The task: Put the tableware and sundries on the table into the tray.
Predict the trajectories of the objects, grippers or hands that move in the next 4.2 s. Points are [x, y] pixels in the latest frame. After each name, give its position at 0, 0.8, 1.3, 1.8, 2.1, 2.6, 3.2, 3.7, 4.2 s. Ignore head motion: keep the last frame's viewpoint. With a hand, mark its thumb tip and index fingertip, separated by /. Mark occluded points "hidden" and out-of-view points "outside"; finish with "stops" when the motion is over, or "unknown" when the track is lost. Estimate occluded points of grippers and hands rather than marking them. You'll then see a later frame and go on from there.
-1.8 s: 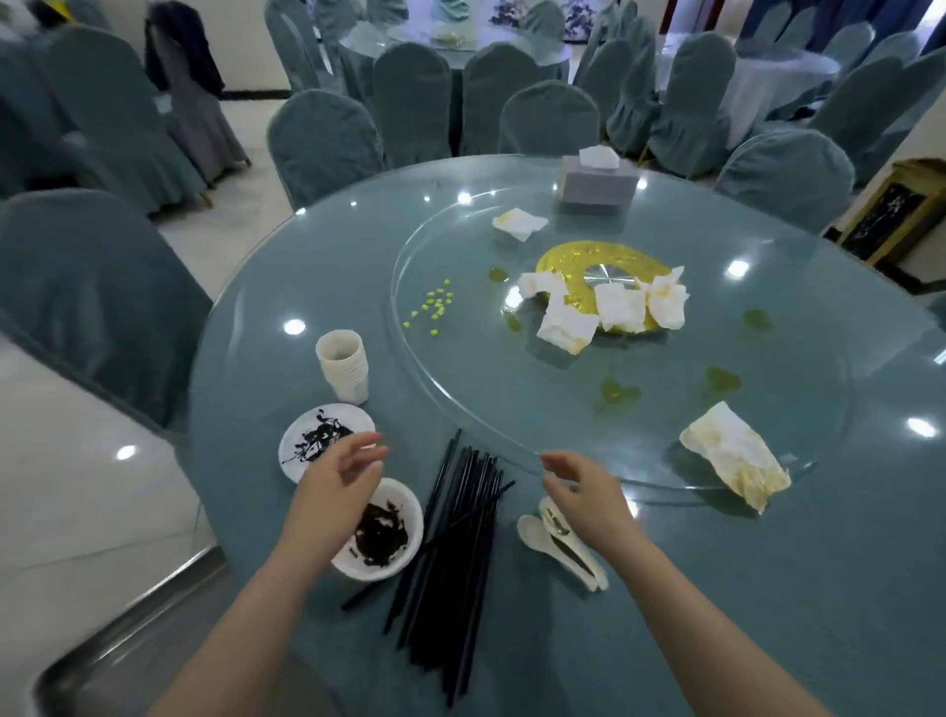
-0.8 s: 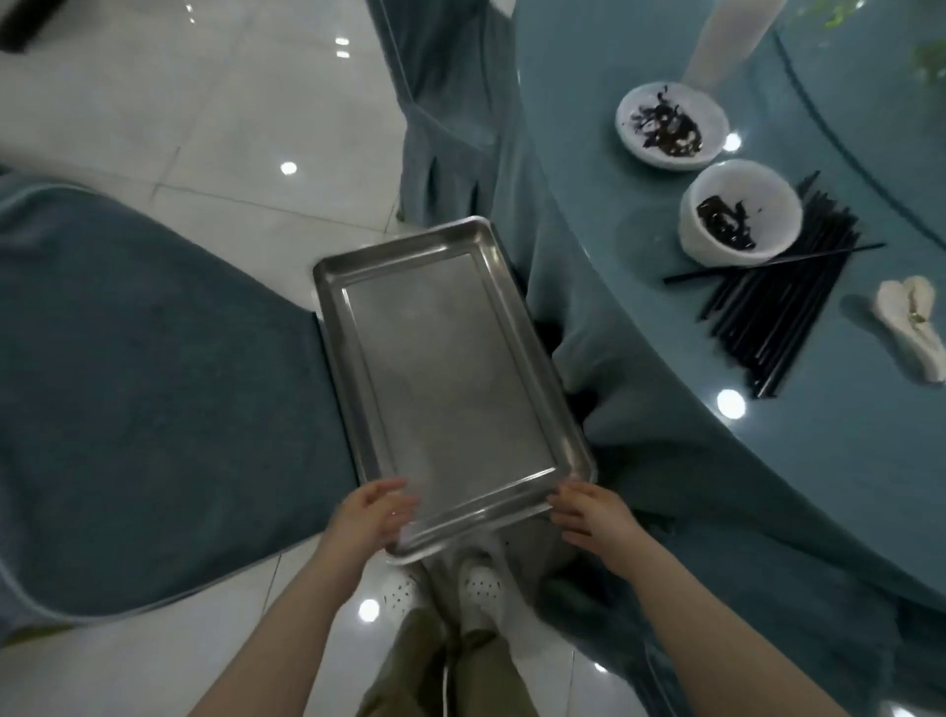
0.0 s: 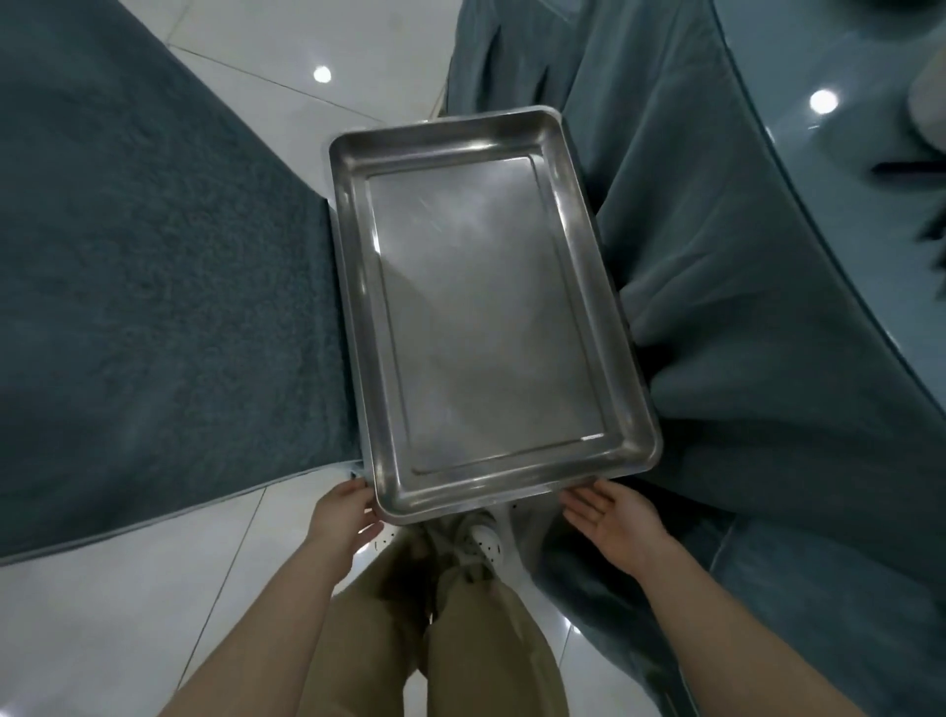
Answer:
rectangular steel tray: [485, 313] [472, 277] outside outside outside outside outside outside outside
left hand: [374, 495]/[376, 484] [285, 412]/[250, 392] unknown
right hand: [591, 481]/[577, 480] [639, 433]/[632, 434] [674, 255]/[645, 231] outside outside outside outside outside outside

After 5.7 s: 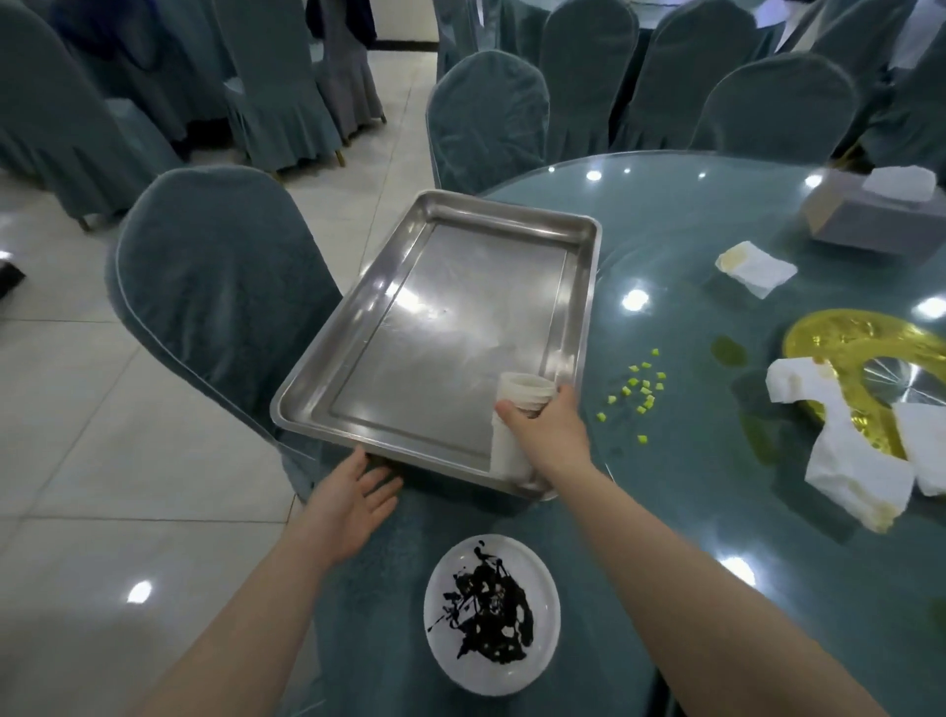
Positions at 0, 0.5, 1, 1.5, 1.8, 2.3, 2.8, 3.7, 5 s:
rectangular steel tray: [455, 337] [458, 334] [458, 334] [458, 334] [457, 345] [437, 398] [434, 412] stops
stack of white cups: [519, 421] [518, 421] [555, 518] stops
small white plates with dark scraps: [491, 614] [491, 614] [478, 621] [427, 538] [413, 481] [444, 510] [461, 521] stops
white bowls with dark scraps: outside outside outside outside outside outside outside [489, 590] [539, 412]
left hand: [373, 446]/[376, 450] [429, 572]/[426, 570] [416, 624]/[417, 612] [367, 568]/[366, 563] [365, 511]/[361, 505] [399, 520]/[393, 513] [398, 552]/[405, 533] [442, 594]/[447, 548] [484, 487]/[492, 470]
right hand: [501, 398]/[547, 387] [531, 442]/[525, 401] [546, 530]/[546, 489] [569, 549]/[541, 482] [568, 542]/[538, 506] [581, 622]/[565, 600] outside [536, 578]/[529, 581] [647, 626]/[667, 579]

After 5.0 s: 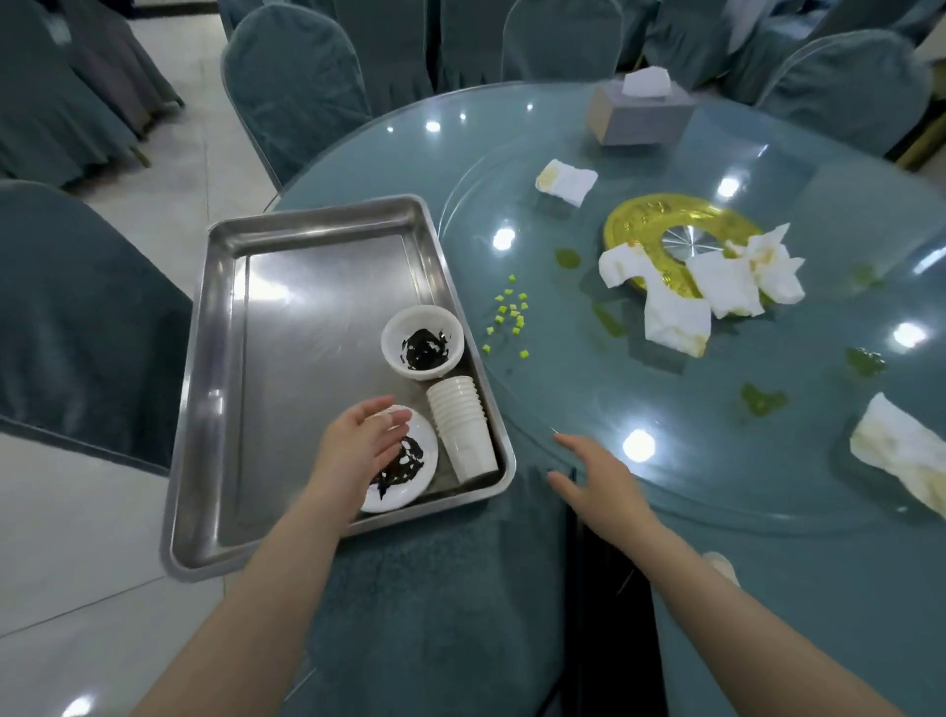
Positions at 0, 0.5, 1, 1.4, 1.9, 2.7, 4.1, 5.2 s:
bunch of black chopsticks: [613, 621] [613, 621] [613, 621] [610, 643] [587, 630] [548, 610] [546, 613] [513, 561]
white ceramic spoons: [720, 568] [732, 608] [730, 604] [720, 600] [719, 598] [726, 580] [727, 596] [709, 536]
left hand: [388, 416]/[392, 400] [453, 554]/[468, 537] [540, 620]/[526, 593] [680, 673]/[586, 565] [630, 659]/[587, 564] [611, 627]/[574, 553] [586, 624]/[560, 587] [535, 559]/[523, 539]
right hand: [548, 474]/[556, 437] [698, 615]/[701, 593] [768, 675]/[772, 642] [731, 635]/[733, 592] [734, 634]/[740, 610] [743, 611]/[744, 603] [753, 630]/[753, 638] [727, 569]/[717, 566]

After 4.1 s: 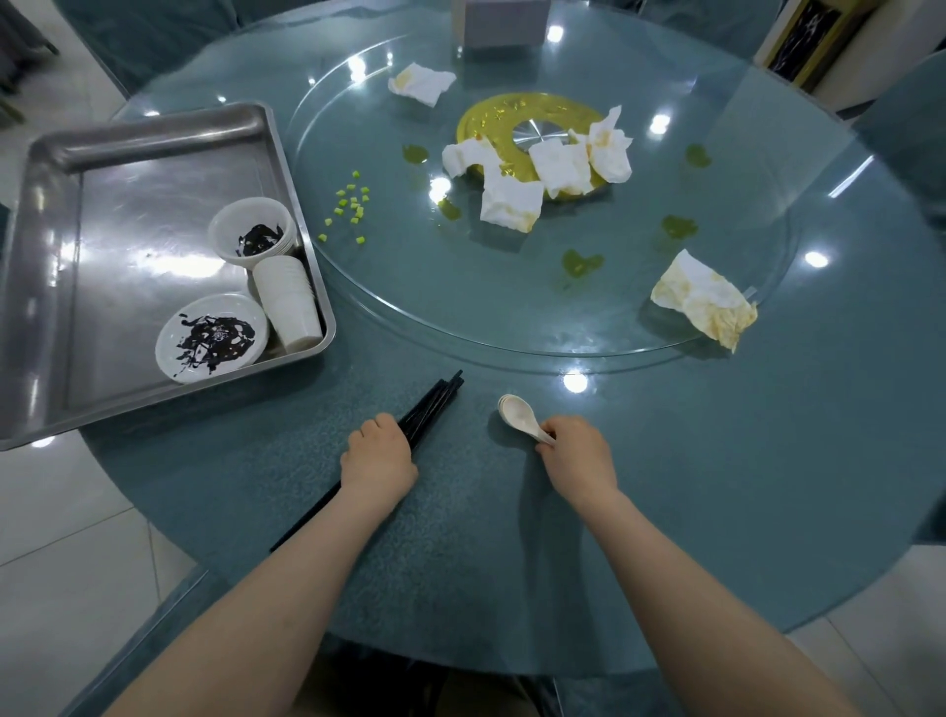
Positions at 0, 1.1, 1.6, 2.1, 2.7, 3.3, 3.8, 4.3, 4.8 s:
bunch of black chopsticks: [377, 458] [310, 397] [70, 332] [90, 296] [213, 230] [231, 205] stops
white ceramic spoons: [526, 420] [493, 361] [343, 286] [292, 248] [336, 216] [293, 226] [201, 285] [209, 328] [209, 328]
left hand: [408, 459]/[384, 433] [330, 392]/[315, 374] [79, 292]/[66, 279] [111, 254]/[95, 262] [238, 209]/[220, 199] [209, 207]/[202, 199] [162, 254]/[167, 248] [111, 296]/[118, 274] [143, 307]/[152, 285]
right hand: [545, 443]/[545, 449] [507, 386]/[502, 387] [359, 308]/[354, 313] [299, 272]/[299, 278] [338, 235]/[335, 235] [296, 245]/[292, 245] [212, 290]/[215, 295] [227, 288]/[233, 283] [395, 326]/[404, 292]

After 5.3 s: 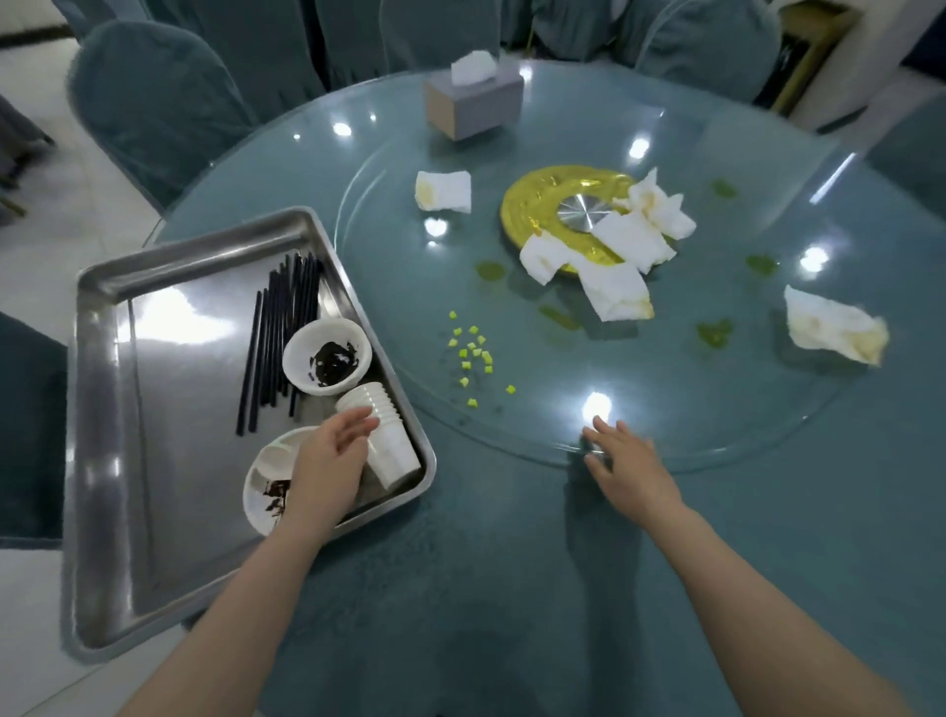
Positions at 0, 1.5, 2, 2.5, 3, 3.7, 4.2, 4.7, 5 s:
small green vegetable bits: [473, 355] [644, 386] [662, 398] [680, 400] [660, 396] [607, 379] [361, 460] [303, 503] [303, 503]
left hand: [357, 442]/[370, 409] [614, 399]/[606, 363] [656, 406]/[650, 357] [661, 394]/[658, 389] [632, 392]/[639, 390] [501, 394]/[494, 387] [310, 494]/[300, 489] [269, 503]/[275, 477] [321, 485]/[330, 466]
right hand: [588, 455]/[582, 427] [646, 394]/[654, 368] [656, 407]/[653, 392] [678, 405]/[677, 397] [670, 404]/[667, 398] [607, 385]/[609, 380] [367, 467]/[361, 461] [336, 464]/[318, 463] [461, 439]/[445, 432]

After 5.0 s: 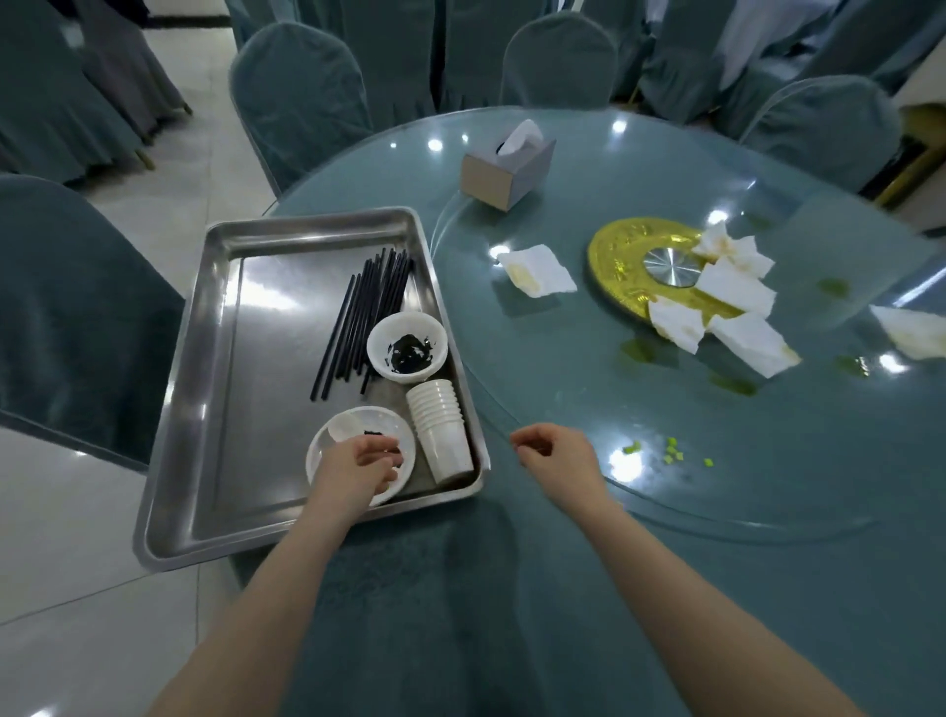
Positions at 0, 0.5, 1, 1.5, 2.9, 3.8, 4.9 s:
small green vegetable bits: [671, 451] [671, 451] [598, 461] [607, 468] [463, 463] [423, 455] hidden
left hand: [385, 463]/[396, 447] [505, 465]/[512, 448] [620, 459]/[621, 427] [631, 447]/[635, 444] [539, 436]/[545, 446] [323, 448]/[344, 441] [359, 457]/[377, 446]
right hand: [521, 452]/[507, 442] [698, 481]/[710, 457] [659, 458]/[650, 436] [680, 460]/[666, 451] [709, 468]/[713, 480] [407, 455]/[394, 449] [620, 480]/[608, 453]

